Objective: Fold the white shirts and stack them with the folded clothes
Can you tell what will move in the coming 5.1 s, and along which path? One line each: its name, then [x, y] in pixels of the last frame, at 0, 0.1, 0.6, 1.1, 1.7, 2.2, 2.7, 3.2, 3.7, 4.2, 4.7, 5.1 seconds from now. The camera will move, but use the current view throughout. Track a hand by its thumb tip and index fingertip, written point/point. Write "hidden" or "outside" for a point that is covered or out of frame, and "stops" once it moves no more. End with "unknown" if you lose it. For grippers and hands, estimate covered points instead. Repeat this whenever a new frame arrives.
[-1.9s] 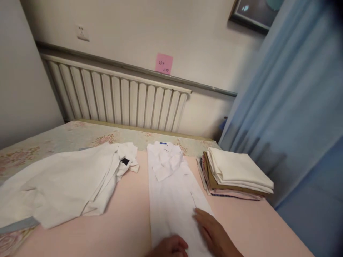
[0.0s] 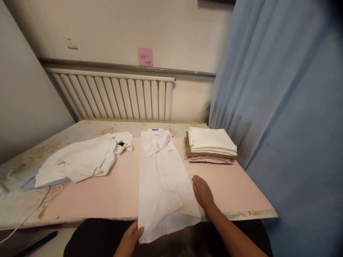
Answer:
left hand: [145, 226]/[149, 221] [145, 227]/[147, 226] [147, 232]/[144, 237] [147, 225]/[150, 223] [151, 220]/[150, 215] [148, 221]/[148, 218] [144, 206]/[144, 198] [159, 177]/[156, 169] [160, 174]/[158, 166] [155, 170]/[153, 163] [156, 174]/[154, 167] [158, 179]/[155, 171]

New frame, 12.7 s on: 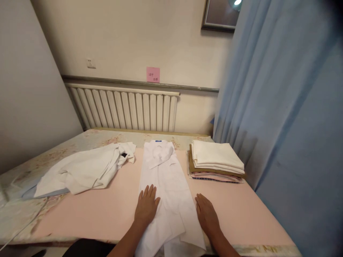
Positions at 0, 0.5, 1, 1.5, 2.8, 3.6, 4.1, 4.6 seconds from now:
right hand: [198, 204]/[195, 198] [198, 204]/[195, 198] [198, 204]/[195, 198] [198, 204]/[195, 198] [199, 205]/[195, 198] [199, 212]/[194, 205] [194, 233]/[192, 233] [199, 250]/[197, 252]

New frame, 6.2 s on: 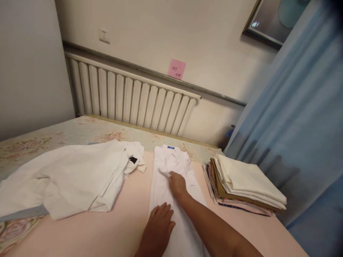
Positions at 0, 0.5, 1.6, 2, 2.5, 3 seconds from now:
white collared shirt with blue label: [174, 208] [178, 212] [182, 216] [182, 214] stops
right hand: [173, 177]/[171, 177] [222, 155]/[221, 152] [261, 176]/[261, 178] [264, 167]/[255, 166] [258, 147]/[258, 151] [250, 152]/[250, 155]

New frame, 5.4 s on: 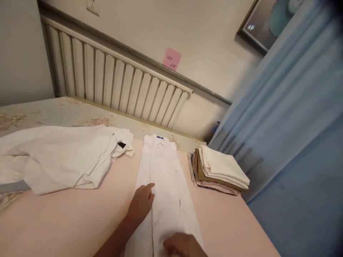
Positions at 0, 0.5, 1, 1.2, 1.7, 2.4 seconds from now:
left hand: [150, 193]/[154, 185] [150, 194]/[155, 187] [152, 198]/[157, 191] [153, 199]/[159, 191] stops

